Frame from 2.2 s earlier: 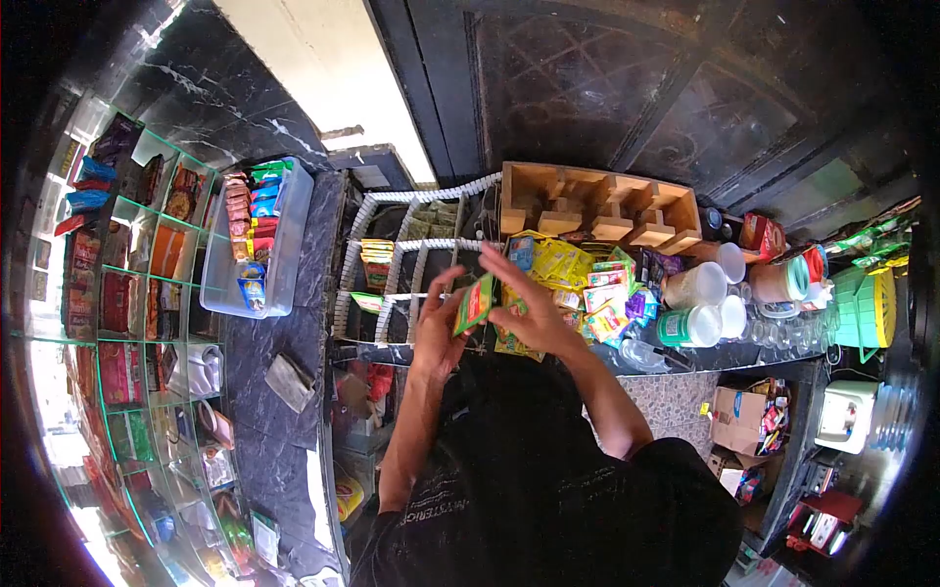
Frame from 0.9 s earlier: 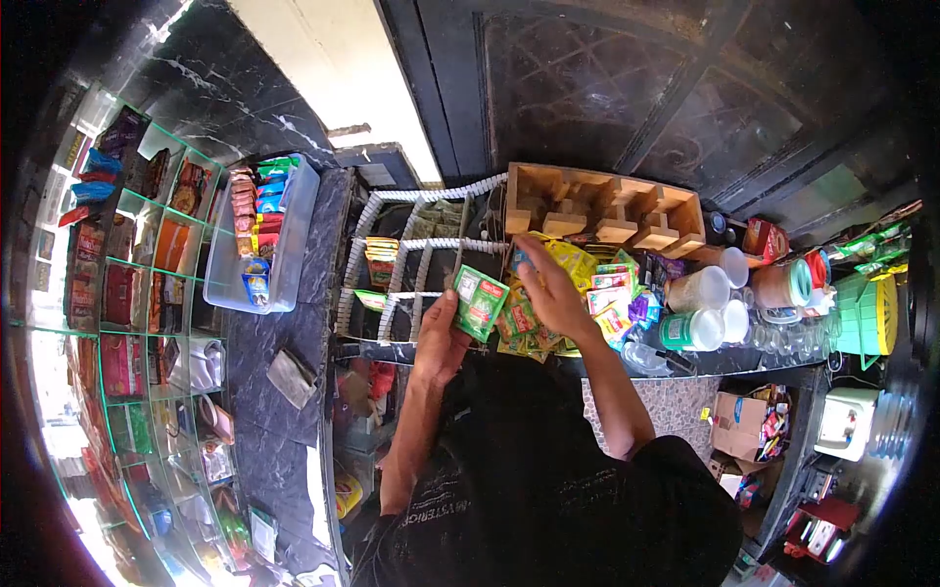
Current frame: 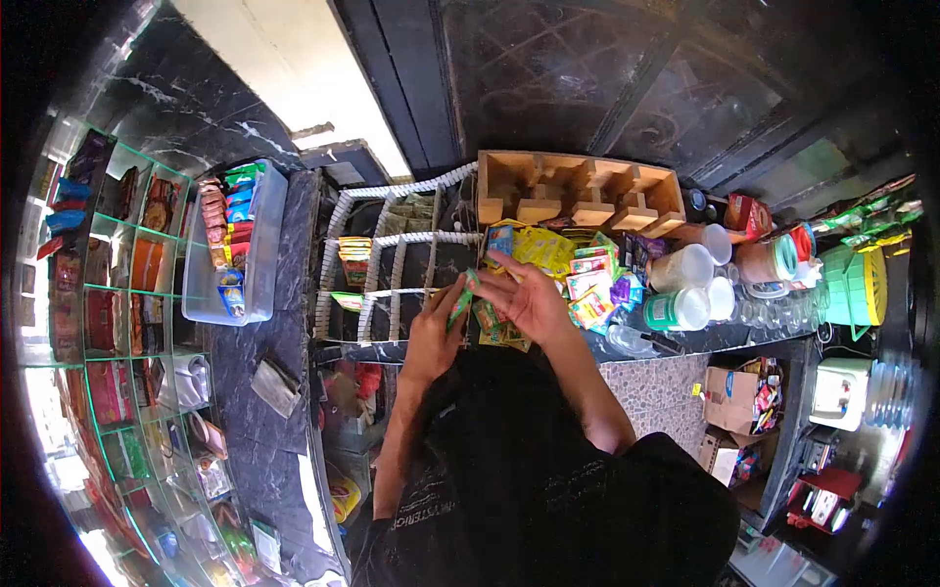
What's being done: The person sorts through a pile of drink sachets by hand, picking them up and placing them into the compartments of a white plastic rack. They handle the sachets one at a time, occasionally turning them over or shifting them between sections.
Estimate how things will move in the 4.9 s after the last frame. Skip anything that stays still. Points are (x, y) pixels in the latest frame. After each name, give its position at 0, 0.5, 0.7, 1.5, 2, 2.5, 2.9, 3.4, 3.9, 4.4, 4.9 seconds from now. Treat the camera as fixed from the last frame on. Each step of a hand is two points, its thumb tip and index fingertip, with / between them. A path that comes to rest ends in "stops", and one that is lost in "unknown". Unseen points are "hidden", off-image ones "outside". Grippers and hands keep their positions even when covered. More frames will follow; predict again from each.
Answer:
stack of green NutriSari sachets: (461, 301) (434, 302) (431, 301) (336, 317) (339, 322) (334, 318) (339, 314) (386, 297) (430, 297) (418, 299) (414, 298)
green NutriSari sachet: (604, 245) (601, 247) (604, 247) (599, 243) (587, 252) (583, 241) (579, 238) (507, 271) (454, 294) (449, 296) (442, 273)
left hand: (468, 311)/(464, 278) (435, 305)/(442, 294) (415, 299)/(436, 285) (336, 320)/(331, 316) (330, 324)/(331, 316) (325, 318)/(323, 316) (333, 313)/(329, 307) (373, 287)/(379, 280) (447, 300)/(437, 278) (438, 301)/(425, 279) (415, 302)/(395, 284)
right hand: (514, 265)/(491, 253) (599, 256)/(613, 243) (601, 256)/(616, 244) (597, 243)/(614, 234) (604, 242)/(610, 239) (601, 229)/(604, 225) (590, 230)/(593, 224) (524, 242)/(519, 232) (483, 255)/(480, 242) (498, 256)/(490, 239) (399, 324)/(371, 301)

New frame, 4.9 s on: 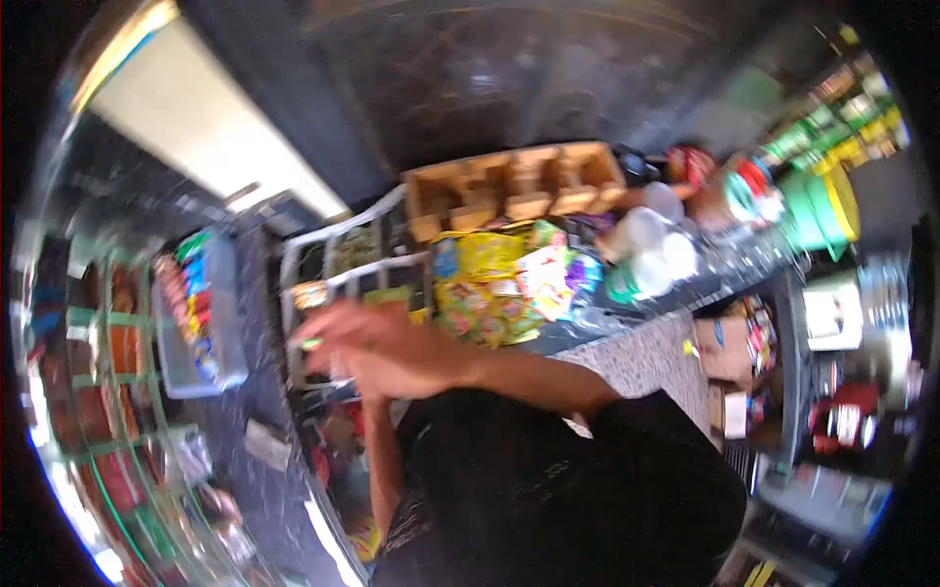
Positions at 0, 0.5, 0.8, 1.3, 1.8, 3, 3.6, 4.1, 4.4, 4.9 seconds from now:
stack of green NutriSari sachets: (365, 331) (362, 331) (354, 330) (364, 337) (356, 341) (367, 344) (389, 366) (387, 351) (389, 356) (372, 336)
green NutriSari sachet: (388, 301) (393, 313) (386, 307) (398, 319) (391, 318) (391, 342) hidden hidden hidden hidden
left hand: (374, 333)/(352, 320) (378, 329)/(359, 318) (375, 329)/(356, 316) (385, 338)/(370, 322) (377, 335)/(362, 327) (378, 335)/(382, 318) (386, 370)/(388, 332) (406, 355)/(399, 332) (407, 361)/(396, 339) (403, 344)/(350, 323)
right hand: (331, 362)/(303, 347) outside (356, 558)/(295, 552) (427, 282)/(429, 250) (413, 302)/(409, 282) (395, 362)/(362, 314) (411, 383)/(360, 336) (406, 370)/(380, 323) (401, 346)/(401, 337) (388, 334)/(387, 326)

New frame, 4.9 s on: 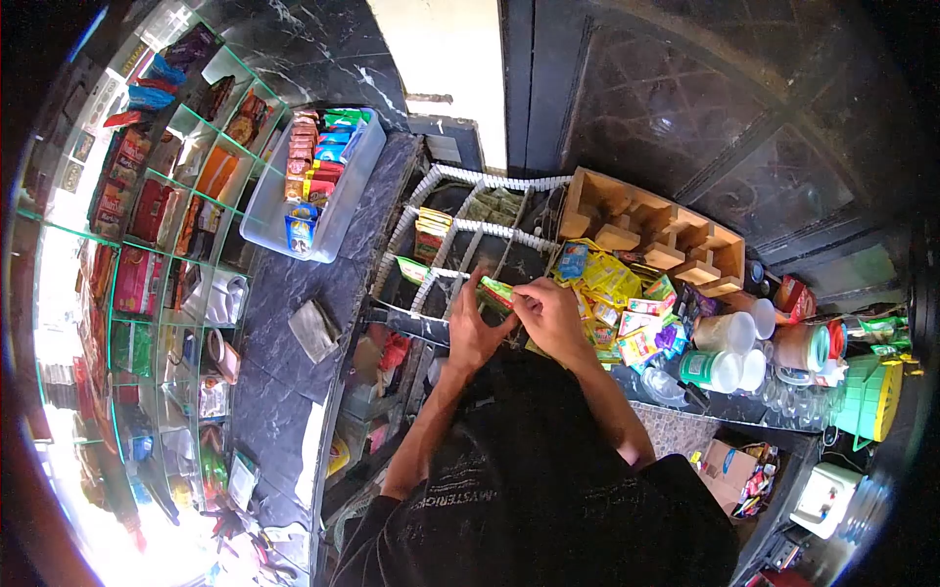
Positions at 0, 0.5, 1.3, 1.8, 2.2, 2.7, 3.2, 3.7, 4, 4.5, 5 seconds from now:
stack of green NutriSari sachets: (496, 292) (486, 289) (451, 299) (474, 308) (498, 304) (459, 294) (400, 276) (408, 276) stops
left hand: (516, 314)/(481, 269) (506, 306)/(482, 283) (475, 304)/(445, 286) (493, 322)/(465, 294) (511, 327)/(485, 286) (475, 306)/(442, 281) (416, 281)/(382, 267) (421, 282)/(397, 261) (425, 281)/(399, 259) (426, 277)/(391, 258) (349, 498)/(294, 507)
right hand: (515, 298)/(517, 291) (502, 308)/(508, 299) (518, 312)/(528, 301) (508, 328)/(515, 319) (509, 307)/(509, 295) (496, 313)/(492, 296) (532, 313)/(532, 297) (530, 313)/(530, 303) (532, 313)/(533, 303) (541, 316)/(539, 303) (577, 325)/(577, 318)

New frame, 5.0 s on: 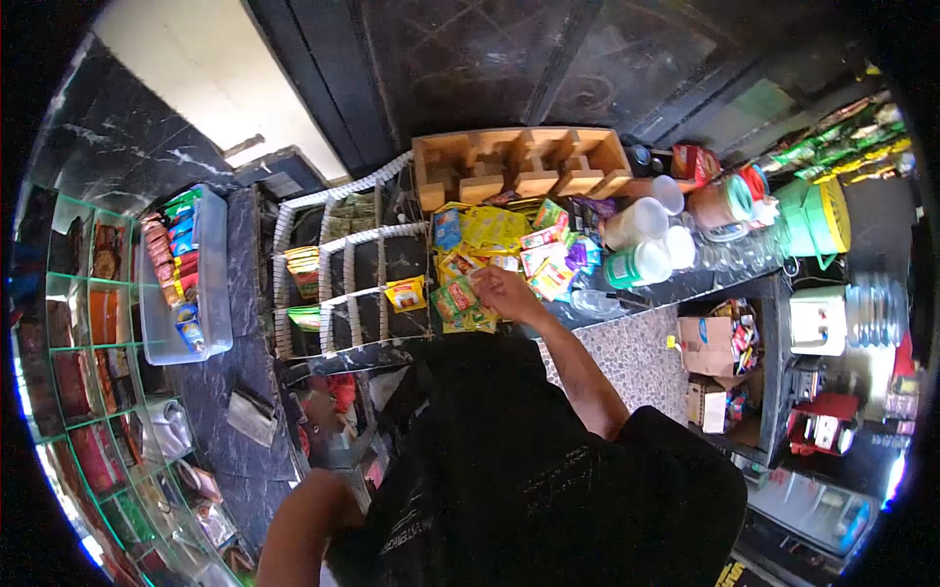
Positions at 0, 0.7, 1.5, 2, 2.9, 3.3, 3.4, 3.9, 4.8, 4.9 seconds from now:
green NutriSari sachet: (551, 216) (500, 242) (445, 271) (433, 300) (459, 288) (458, 275) (450, 272) (452, 269) (435, 291) (419, 289)
green NutriSari sachet: hidden hidden hidden hidden hidden hidden hidden (546, 221) (465, 269) (462, 272)
left hand: outside outside (418, 312)/(420, 292) (389, 301)/(407, 300) (470, 297)/(460, 286) (474, 267)/(481, 264) (460, 256)/(472, 251) (445, 252)/(471, 245) (447, 285)/(453, 273) (428, 290)/(434, 277)
right hand: (477, 290)/(475, 282) (535, 221)/(542, 212) (440, 257)/(446, 247) (404, 353)/(404, 348) (474, 299)/(477, 282) (521, 230)/(522, 222) (540, 216)/(551, 211) (541, 226)/(552, 215) (462, 260)/(451, 229) (436, 300)/(419, 268)

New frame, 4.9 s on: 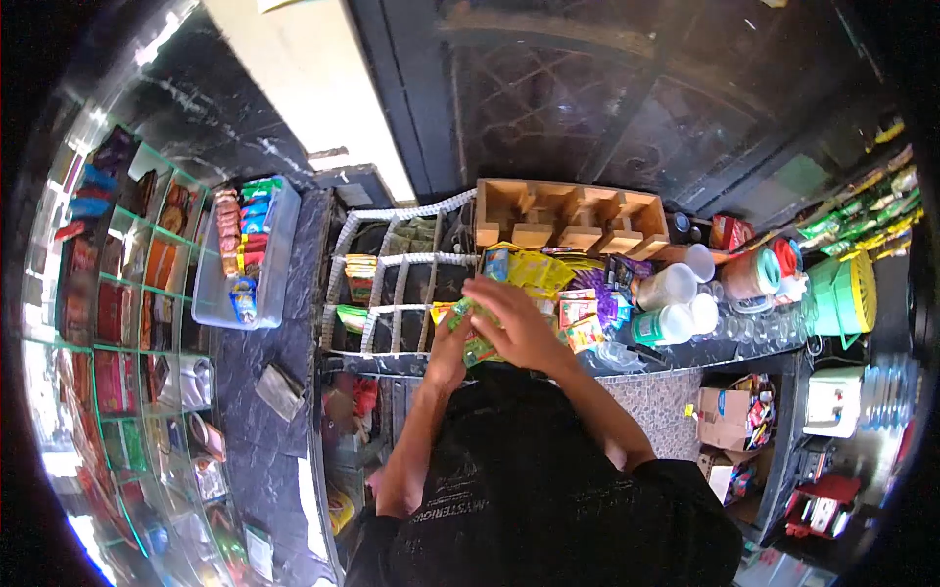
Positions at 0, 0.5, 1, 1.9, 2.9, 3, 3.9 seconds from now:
green NutriSari sachet: (461, 314) (463, 338) (481, 338) (499, 365) (483, 356) (482, 356) (468, 369)
green NutriSari sachet: (503, 302) (487, 314) (501, 312) (503, 332) hidden hidden hidden
left hand: (472, 312)/(478, 303) (465, 326)/(472, 317) (476, 321)/(486, 316) (497, 338)/(505, 333) (478, 334)/(486, 317) (478, 334)/(483, 314) (471, 358)/(459, 319)
right hand: (477, 320)/(469, 291) (484, 316)/(479, 300) (493, 320)/(489, 313) (527, 298)/(529, 293) (488, 353)/(486, 310) (487, 375)/(474, 317) (477, 383)/(463, 346)

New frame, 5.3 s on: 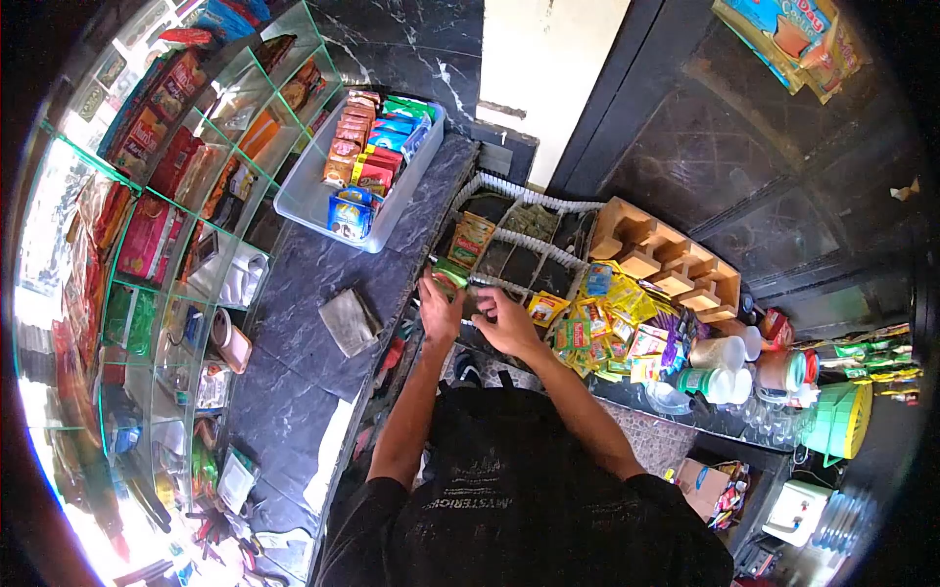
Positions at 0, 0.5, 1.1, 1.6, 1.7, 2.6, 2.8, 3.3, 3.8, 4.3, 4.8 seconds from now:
green NutriSari sachet: (444, 283) (445, 276) (448, 275) (453, 277) (454, 277) (455, 279) (461, 279) (468, 281) (479, 285) (513, 289) (513, 289)
pink and green drink sachet: hidden hidden hidden hidden hidden (652, 340) (652, 340) (652, 340) (650, 339) (662, 327) (654, 321)
left hand: (464, 292)/(430, 264) (459, 288)/(436, 272) (462, 292)/(441, 265) (461, 296)/(444, 264) (459, 299)/(444, 265) (450, 285)/(429, 260) (449, 284)/(430, 260) (445, 286)/(420, 260) (453, 289)/(434, 269) (474, 284)/(461, 269) (569, 295)/(564, 280)
right hand: (475, 317)/(483, 292) (478, 334)/(487, 306) (485, 336)/(495, 305) (498, 339)/(501, 309) (501, 341)/(503, 310) (516, 340)/(521, 313) (523, 342)/(527, 317) (631, 335)/(649, 323) (649, 346)/(674, 341) (676, 326)/(676, 324) (670, 311)/(670, 305)

